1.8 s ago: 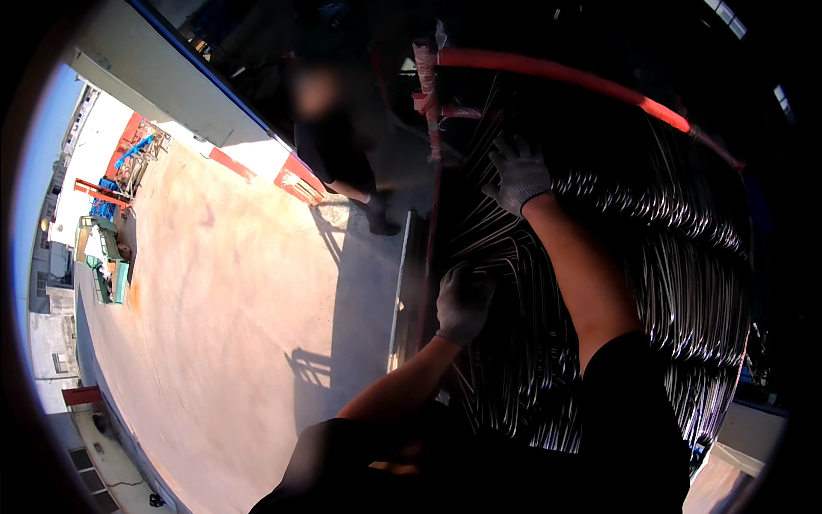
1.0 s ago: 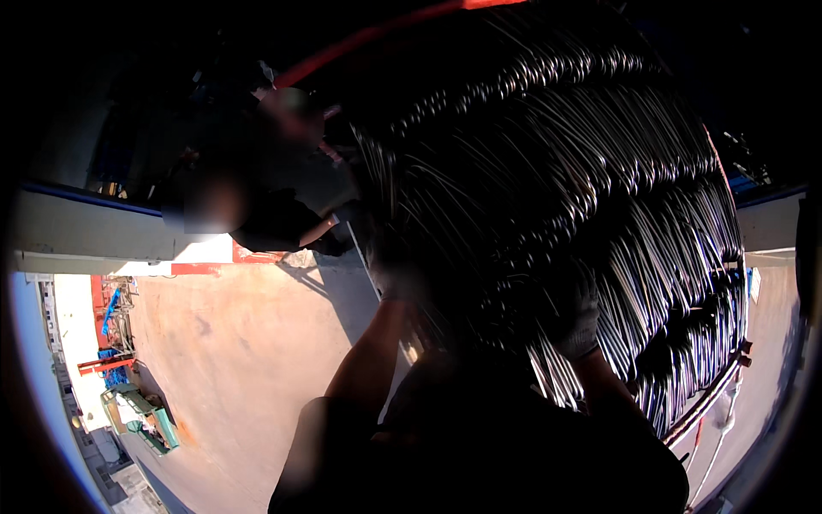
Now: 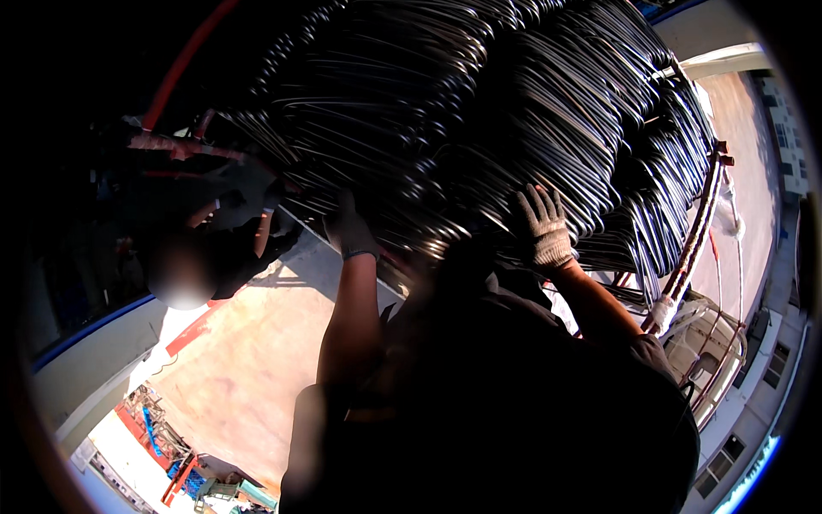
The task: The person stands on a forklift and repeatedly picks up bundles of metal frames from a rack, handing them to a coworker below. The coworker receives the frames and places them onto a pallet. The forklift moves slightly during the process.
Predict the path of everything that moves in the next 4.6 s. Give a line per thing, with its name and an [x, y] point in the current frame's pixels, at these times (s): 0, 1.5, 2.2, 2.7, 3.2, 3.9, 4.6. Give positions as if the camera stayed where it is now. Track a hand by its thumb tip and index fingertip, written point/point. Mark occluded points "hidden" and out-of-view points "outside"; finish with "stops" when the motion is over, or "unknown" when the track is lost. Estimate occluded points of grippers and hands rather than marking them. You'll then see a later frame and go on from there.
left hand: [339, 189]/[334, 194] [308, 173]/[322, 166] [346, 217]/[364, 208] [394, 262]/[407, 286] [410, 318]/[415, 317] [437, 335]/[434, 332] [431, 341]/[427, 334]
right hand: [516, 229]/[522, 192] [518, 228]/[517, 187] [517, 246]/[524, 203] [625, 265]/[647, 242] [667, 286]/[656, 285] [647, 299]/[656, 289] [649, 294]/[658, 287]

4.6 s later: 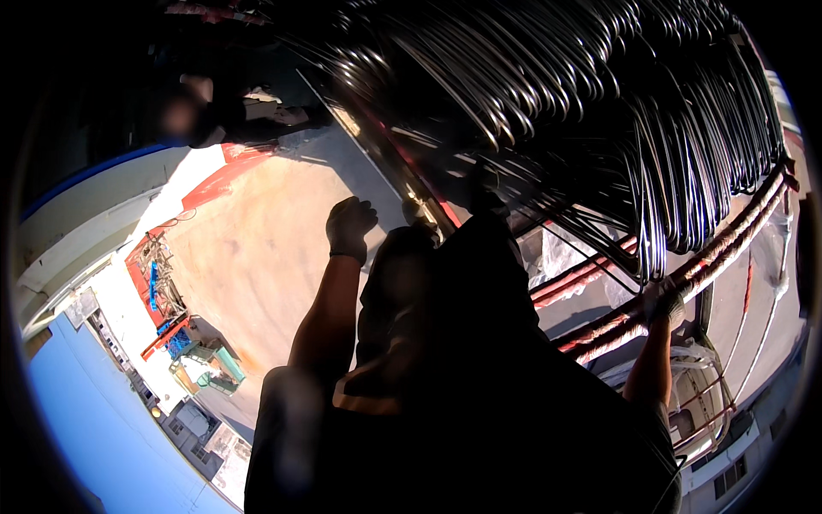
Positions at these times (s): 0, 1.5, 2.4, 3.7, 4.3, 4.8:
left hand: [352, 198]/[356, 194] [421, 211]/[422, 210] [415, 223]/[412, 223] [394, 259]/[390, 262] [406, 279]/[392, 272] [391, 264]/[383, 260]
right hand: [651, 281]/[667, 283] [607, 225]/[601, 225] [681, 270]/[679, 272] [678, 262]/[668, 258] [664, 264]/[675, 262] [656, 268]/[675, 267]

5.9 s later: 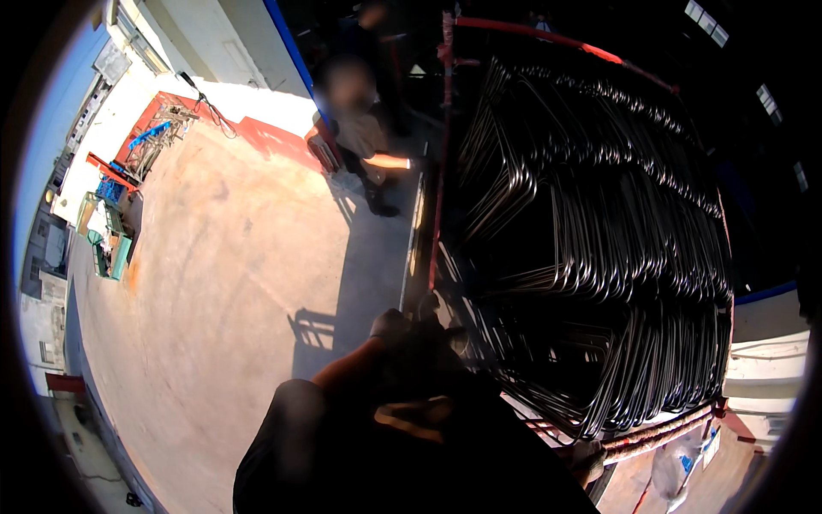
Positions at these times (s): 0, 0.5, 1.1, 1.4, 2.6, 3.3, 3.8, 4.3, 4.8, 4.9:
left hand: [407, 321]/[401, 320] [410, 323]/[401, 318] [411, 320]/[402, 317] [413, 320]/[405, 316] [395, 181]/[398, 183] [379, 134]/[382, 136] [375, 142]/[380, 148] [368, 140]/[369, 144] [391, 161]/[391, 162] [387, 157]/[384, 158]
right hand: [601, 444]/[593, 443] [595, 439]/[593, 441] [603, 445]/[593, 441] [602, 444]/[594, 440] [569, 403]/[583, 405] [509, 350]/[522, 352] [505, 344]/[517, 347] [503, 342]/[515, 345] [502, 346]/[513, 349] [501, 347]/[511, 351]

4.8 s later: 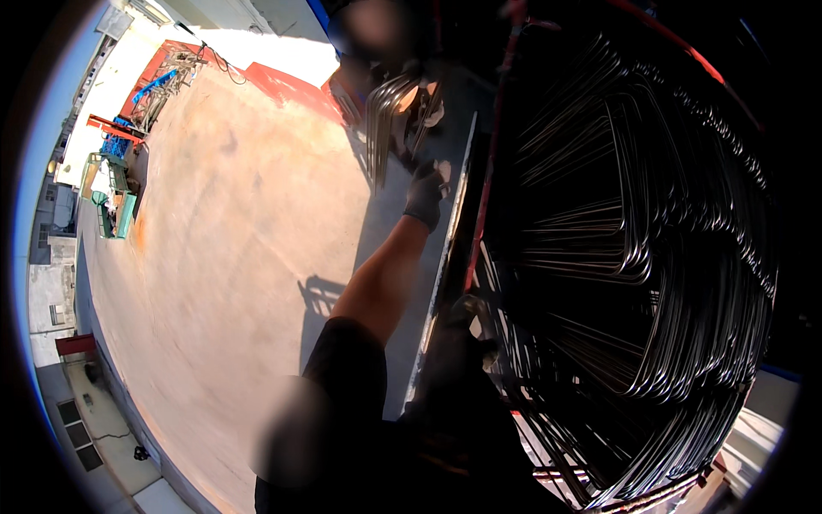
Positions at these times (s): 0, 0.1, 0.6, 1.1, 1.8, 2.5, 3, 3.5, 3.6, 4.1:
bundle of U-shaped metal frames: [396, 95] [396, 95] [391, 137] [372, 175] [460, 440] [495, 474] [510, 484] [522, 488] [527, 489] [511, 487]
left hand: [443, 163]/[442, 161] [437, 154]/[431, 150] [384, 147]/[384, 113] [236, 250]/[255, 230] [407, 493]/[425, 449] outside/[598, 491] [569, 512]/[586, 480] [581, 486]/[591, 468] [585, 486]/[593, 472] [568, 505]/[578, 490]
right hand: [543, 421]/[552, 422] [541, 421]/[549, 423] [542, 419]/[550, 422] [539, 464]/[545, 466] outside [558, 412]/[539, 402] [542, 446]/[532, 433] [542, 469]/[542, 459] [544, 472]/[544, 463] [539, 456]/[526, 449]

